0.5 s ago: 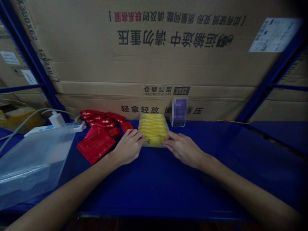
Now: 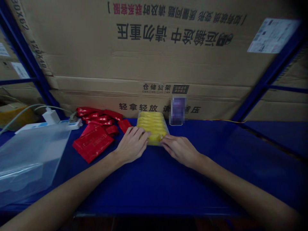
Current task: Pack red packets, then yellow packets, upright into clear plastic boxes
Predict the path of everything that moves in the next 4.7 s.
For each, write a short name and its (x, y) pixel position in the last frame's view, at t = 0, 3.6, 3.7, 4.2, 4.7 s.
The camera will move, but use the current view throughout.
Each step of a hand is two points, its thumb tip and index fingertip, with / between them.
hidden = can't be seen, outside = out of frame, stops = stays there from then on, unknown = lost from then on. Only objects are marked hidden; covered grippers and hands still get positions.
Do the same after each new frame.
clear box of yellow packets: (152, 128) (241, 139) stops
clear plastic box with white label: (29, 163) hidden (133, 157) (173, 149) (171, 148)
red packet: hidden hidden hidden (102, 143) (131, 146)
right hand: (165, 145)/(162, 147) (202, 133)/(176, 128) (196, 121)/(176, 116) (185, 127)/(180, 124) (181, 133)/(176, 130)

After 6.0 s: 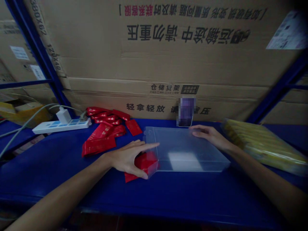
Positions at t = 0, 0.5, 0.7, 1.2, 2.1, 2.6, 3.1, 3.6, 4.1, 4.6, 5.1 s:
clear plastic box with white label: (184, 149) (184, 146) (184, 148) (183, 148) (175, 148) (174, 147) (171, 147) (177, 141) stops
red packet: (142, 165) (154, 148) (154, 150) (155, 150) (156, 144) (157, 142) (160, 144) (168, 141) stops
left hand: (146, 178)/(158, 146) (150, 148)/(151, 148) (149, 149)/(149, 149) (145, 145)/(146, 143) (148, 133)/(143, 141) (148, 139)/(152, 136) (150, 148)/(155, 140) (142, 139)/(148, 141) (136, 140)/(140, 136) (139, 143)/(141, 134) (128, 131)/(134, 125)
right hand: (193, 133)/(189, 130) (194, 131)/(191, 127) (194, 131)/(191, 128) (193, 131)/(189, 128) (185, 131)/(183, 129) (188, 128)/(185, 128) (186, 132)/(183, 127) (191, 131)/(185, 125) (197, 130)/(195, 123) (204, 124)/(199, 125) (205, 122)/(205, 124)

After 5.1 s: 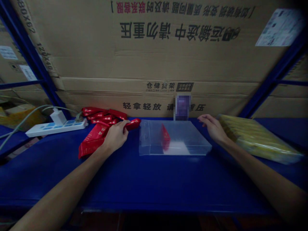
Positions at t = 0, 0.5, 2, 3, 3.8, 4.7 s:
red packet: (132, 124) (133, 134) (147, 134) (159, 133) stops
red packet: (97, 133) (97, 133) (97, 133) (97, 133) (96, 133) (136, 136)
left hand: (126, 130)/(131, 123) (126, 130)/(129, 130) (144, 142)/(139, 144) (138, 139)/(134, 144) (123, 133)/(127, 126) (136, 140)/(132, 136)
right hand: (200, 118)/(199, 120) (192, 123)/(197, 125) (189, 125)/(194, 128) (189, 125)/(194, 128) (189, 125)/(193, 124) (188, 126)/(188, 123)

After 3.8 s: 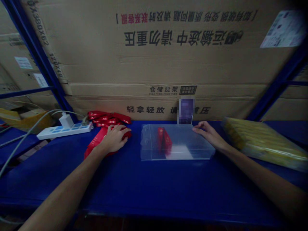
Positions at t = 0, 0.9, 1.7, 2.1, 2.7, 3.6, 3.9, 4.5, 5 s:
red packet: (102, 137) (140, 139) (153, 148) (159, 147) stops
red packet: (104, 140) (104, 140) (104, 140) (104, 140) (118, 136) (144, 139) (142, 140) (146, 143) (146, 139)
left hand: (127, 136)/(131, 129) (140, 143)/(135, 140) (149, 160)/(146, 154) (137, 143)/(141, 143) (123, 137)/(124, 129) (141, 142)/(140, 141) (138, 131)/(140, 141) (139, 131)/(139, 137) (140, 142)/(138, 139)
right hand: (193, 129)/(198, 128) (193, 129)/(193, 127) stops

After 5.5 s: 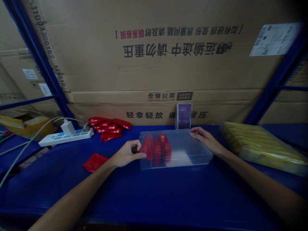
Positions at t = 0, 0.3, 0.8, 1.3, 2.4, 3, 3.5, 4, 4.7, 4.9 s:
red packet: (147, 147) (149, 147) (156, 142) stops
red packet: (96, 164) (96, 164) (96, 164) (104, 165) (137, 147) (142, 148) (148, 154) (152, 151) stops
red packet: (111, 136) (111, 136) (111, 136) (111, 136) (111, 136) (111, 136) (111, 136) (115, 135) (130, 134) (133, 150)
left hand: (147, 155)/(137, 151) (145, 151)/(135, 148) (144, 146)/(138, 142) (101, 167)/(111, 153) (134, 151)/(134, 136) (146, 157)/(141, 146) (146, 158)/(147, 155) (119, 140)/(122, 136) (123, 128)/(123, 125) (131, 136)/(132, 137)

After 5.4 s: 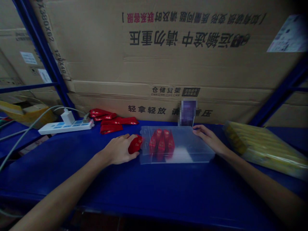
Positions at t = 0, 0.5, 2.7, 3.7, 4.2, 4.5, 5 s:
red packet: (136, 144) (142, 143) (152, 134) stops
red packet: (111, 128) (111, 128) (116, 122) (122, 132) (128, 137) (135, 141) (139, 140)
left hand: (138, 153)/(138, 138) (141, 137)/(139, 147) (119, 124)/(118, 118) (121, 134)/(121, 128) (126, 143)/(128, 136) (131, 146)/(138, 138) (139, 144)/(138, 143)

